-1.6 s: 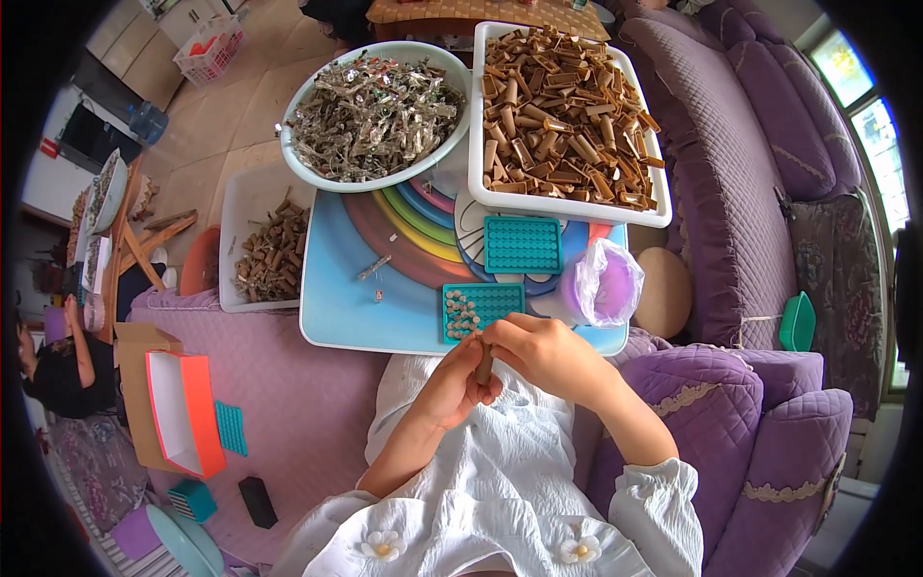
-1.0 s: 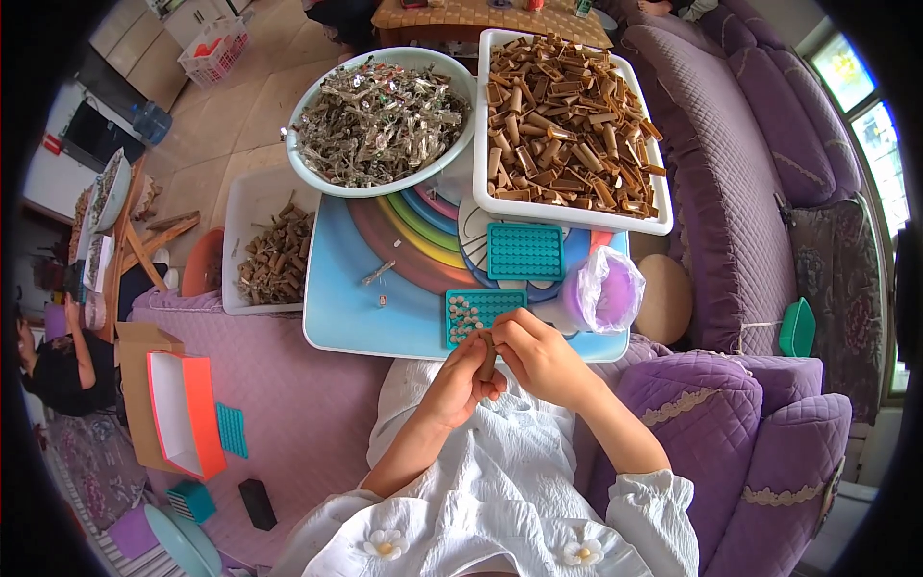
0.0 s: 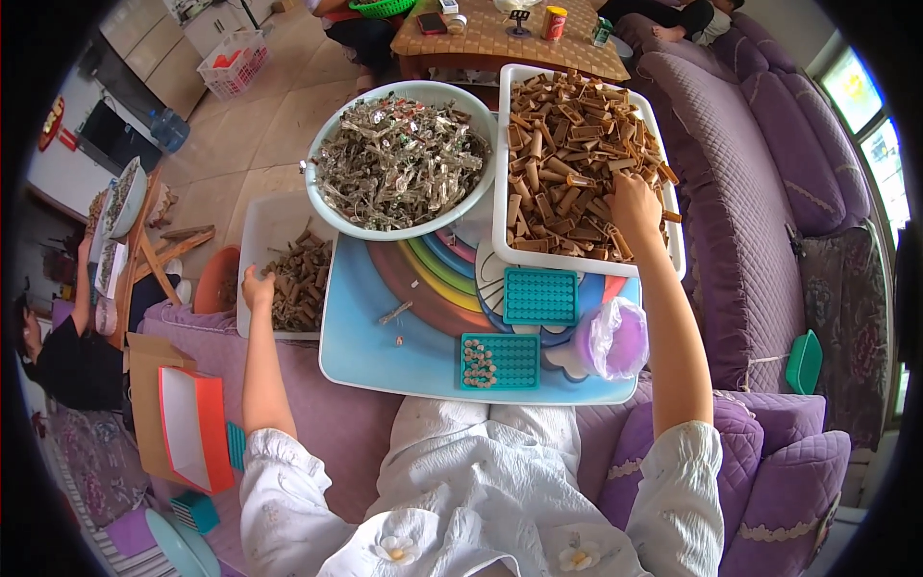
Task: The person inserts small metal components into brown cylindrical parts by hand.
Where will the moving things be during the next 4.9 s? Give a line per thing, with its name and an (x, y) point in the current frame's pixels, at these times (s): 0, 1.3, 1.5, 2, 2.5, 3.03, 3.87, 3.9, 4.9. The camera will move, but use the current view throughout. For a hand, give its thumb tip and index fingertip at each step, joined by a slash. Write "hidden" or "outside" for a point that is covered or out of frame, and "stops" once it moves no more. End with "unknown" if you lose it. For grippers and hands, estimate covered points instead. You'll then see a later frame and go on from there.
brown half-cylinder shell: hidden (498, 393) (525, 409) (535, 424) (530, 426) (518, 419) (512, 393) (506, 391) (477, 396)
metal component with clear strip: (395, 312) (482, 415) (493, 427) (484, 417) (483, 413) (477, 411) (475, 406) stops
left hand: (264, 277)/(251, 266) (481, 427)/(473, 421) (500, 441)/(479, 423) (485, 432)/(456, 410) (474, 423)/(461, 397) (469, 418)/(465, 401) (467, 418)/(458, 400) (465, 418)/(456, 401) (469, 410)/(461, 403)
right hand: (619, 192)/(621, 187) (493, 404)/(500, 371) (516, 417)/(525, 386) (536, 438)/(543, 403) (530, 443)/(542, 403) (514, 431)/(520, 394) (512, 404)/(525, 366) (505, 400)/(519, 362) (486, 417)/(490, 382)

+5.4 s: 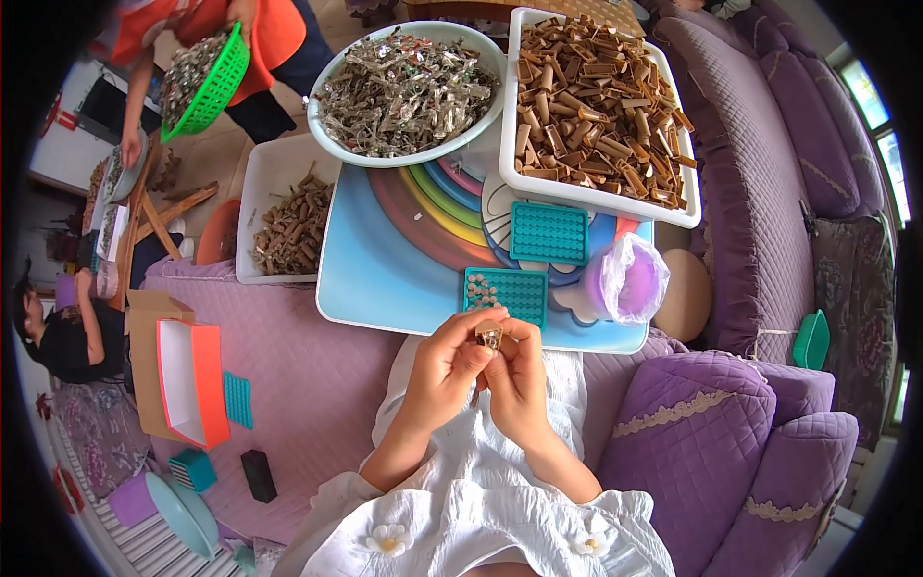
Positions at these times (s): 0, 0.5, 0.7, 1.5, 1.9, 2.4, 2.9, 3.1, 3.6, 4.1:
brown half-cylinder shell: (489, 338) (488, 340) (488, 341) (473, 329) (478, 327) (471, 334) (463, 321) (464, 325) (409, 320) (419, 323)
metal component with clear strip: (489, 343) (488, 347) (488, 350) (470, 329) (476, 328) (474, 335) (444, 329) (433, 326) (410, 321) (422, 327)
left hand: (489, 347)/(498, 317) (496, 354)/(498, 317) (500, 365)/(501, 318) (469, 333)/(471, 308) (476, 330)/(473, 307) (484, 340)/(475, 310) (470, 328)/(463, 305) (473, 333)/(465, 309) (413, 320)/(409, 301) (410, 319)/(414, 297)
right hand: (488, 348)/(492, 321) (494, 344)/(498, 334) (490, 346)/(493, 338) (509, 337)/(505, 309) (509, 327)/(509, 293) (482, 333)/(487, 310) (465, 334)/(458, 315) (465, 338)/(457, 318) (510, 309)/(510, 301) (499, 291)/(499, 284)

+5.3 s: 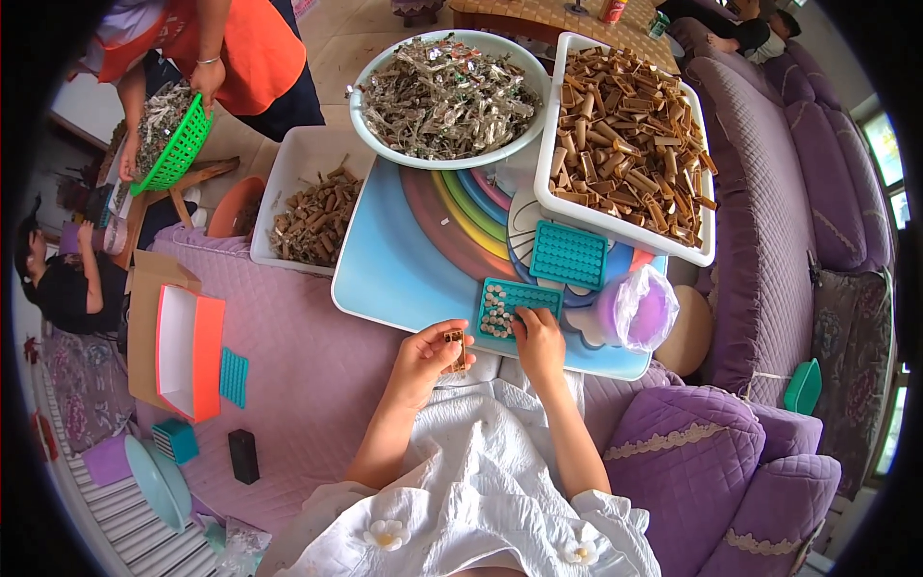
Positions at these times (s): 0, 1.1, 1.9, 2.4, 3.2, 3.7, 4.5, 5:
brown half-cylinder shell: (456, 349) (450, 354) (472, 358) (481, 358) (508, 373) (492, 341) (501, 335) (499, 344)
metal component with clear strip: (457, 353) (451, 358) (472, 362) hidden hidden (493, 344) (503, 338) hidden
small button battery: hidden (514, 331) (501, 333) (489, 354) hidden hidden hidden hidden
brown half-cylinder cover: hidden hidden hidden hidden hidden (662, 187) (659, 235) (518, 358)
left hand: (456, 344)/(463, 326) (449, 342)/(460, 332) (472, 349)/(482, 335) (484, 361)/(495, 337) (510, 377)/(526, 369) (483, 330)/(495, 315) (489, 331)/(499, 308) (497, 355)/(498, 322)
right hand: (519, 324)/(522, 315) (517, 337)/(519, 326) (507, 337)/(509, 330) (495, 358)/(499, 348) (548, 320)/(542, 285) (656, 215)/(664, 206) (659, 245)/(664, 239) (512, 373)/(532, 352)

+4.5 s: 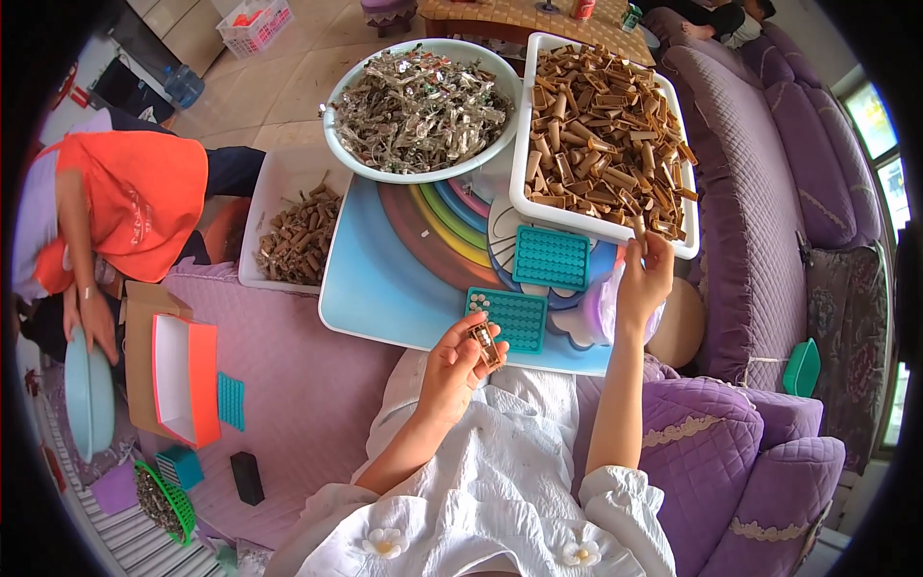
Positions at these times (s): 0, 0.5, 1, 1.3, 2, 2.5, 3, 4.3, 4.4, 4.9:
brown half-cylinder shell: (485, 345) (481, 355) (485, 359) (479, 372) (476, 373) hidden hidden (443, 350) (449, 350) (487, 367)
brown half-cylinder cover: (639, 231) (501, 366) (495, 361) (489, 377) (481, 383) hidden hidden (446, 350) (451, 350) (489, 367)
tiny metal screw: hidden hidden hidden hidden hidden hidden hidden (650, 294) (655, 292) (540, 357)
left hand: (472, 341)/(481, 318) (479, 366)/(479, 333) (495, 378)/(489, 337) (500, 391)/(496, 352) (455, 350)/(486, 348) (392, 316)/(409, 321) (409, 324)/(425, 333) (432, 335)/(457, 330) (438, 337)/(463, 330) (477, 357)/(500, 351)
right hand: (640, 241)/(644, 235) (497, 382)/(515, 360) (493, 378)/(505, 357) (487, 390)/(502, 365) (486, 400)/(493, 384) (625, 310)/(622, 307) (617, 305)/(618, 307) (647, 298)/(648, 294) (658, 295)/(658, 295) (541, 358)/(543, 354)

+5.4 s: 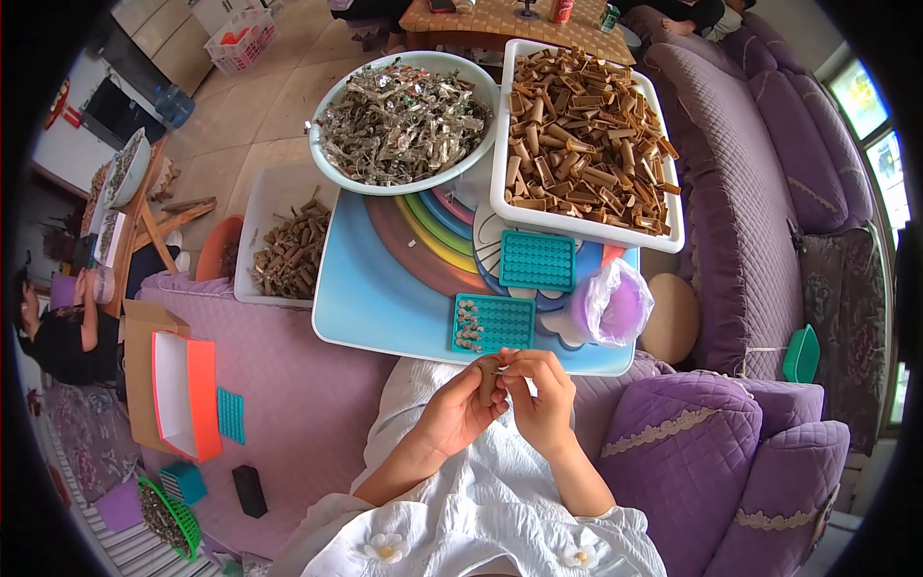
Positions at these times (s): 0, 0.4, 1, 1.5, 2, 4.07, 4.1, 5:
brown half-cylinder shell: (487, 378) (480, 376) (469, 372) hidden hidden hidden hidden hidden
brown half-cylinder cover: (489, 378) (482, 376) (470, 372) hidden hidden hidden hidden hidden
brown half-cylinder shell: hidden hidden hidden hidden hidden (675, 219) (676, 220) (676, 247)
left hand: (475, 364)/(503, 366) (469, 361)/(496, 365) (463, 362)/(482, 366) (263, 242)/(264, 247) (307, 171)/(299, 161) (398, 64)/(395, 65) (406, 75)/(403, 75) (396, 88)/(396, 80)
right hand: (510, 372)/(512, 372) (500, 374)/(500, 373) (482, 375)/(483, 369) (537, 368)/(534, 365) (613, 232)/(611, 228) (677, 229)/(676, 237) (676, 233)/(676, 240) (677, 258)/(673, 266)

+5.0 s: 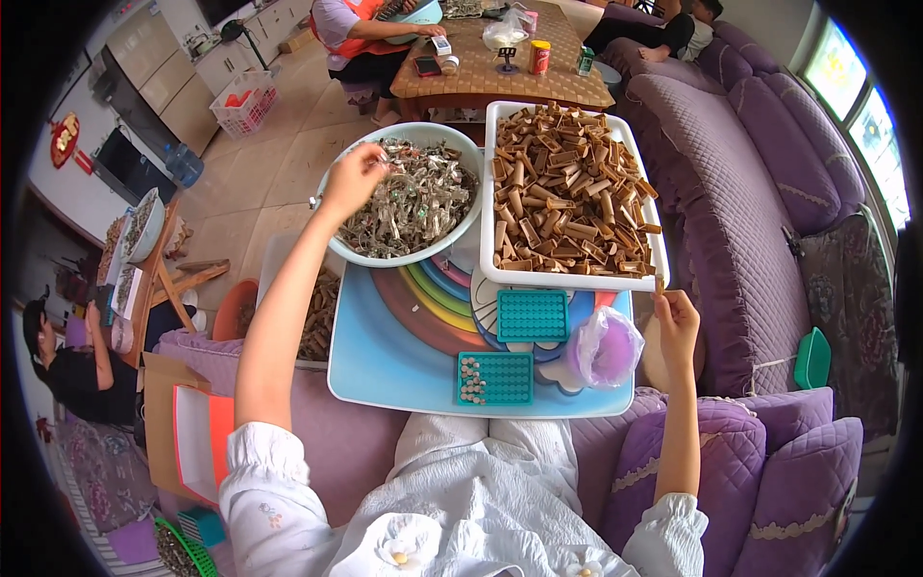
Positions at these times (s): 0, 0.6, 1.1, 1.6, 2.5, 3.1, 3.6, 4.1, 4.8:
brown half-cylinder shell: (659, 284) (645, 294) (600, 310) (511, 365) (538, 389) (539, 389) (506, 379) (492, 390) (489, 398)
metal component with clear strip: (387, 162) (353, 193) (429, 293) (480, 391) (493, 399) (497, 397) (491, 392) (481, 392) (477, 398)
left hand: (385, 166)/(384, 157) (348, 189)/(347, 186) (413, 292)/(420, 273) (483, 400)/(479, 381) (497, 408)/(481, 388) (498, 405)/(480, 389) (485, 393)/(480, 382) (478, 397)/(461, 375) (477, 403)/(466, 377)
right hand: (661, 295)/(658, 302) (646, 302)/(643, 310) (598, 331)/(605, 303) (508, 388)/(514, 354) (529, 405)/(531, 369) (532, 408)/(535, 371) (498, 387)/(489, 385) (489, 408)/(468, 408) (485, 416)/(476, 426)

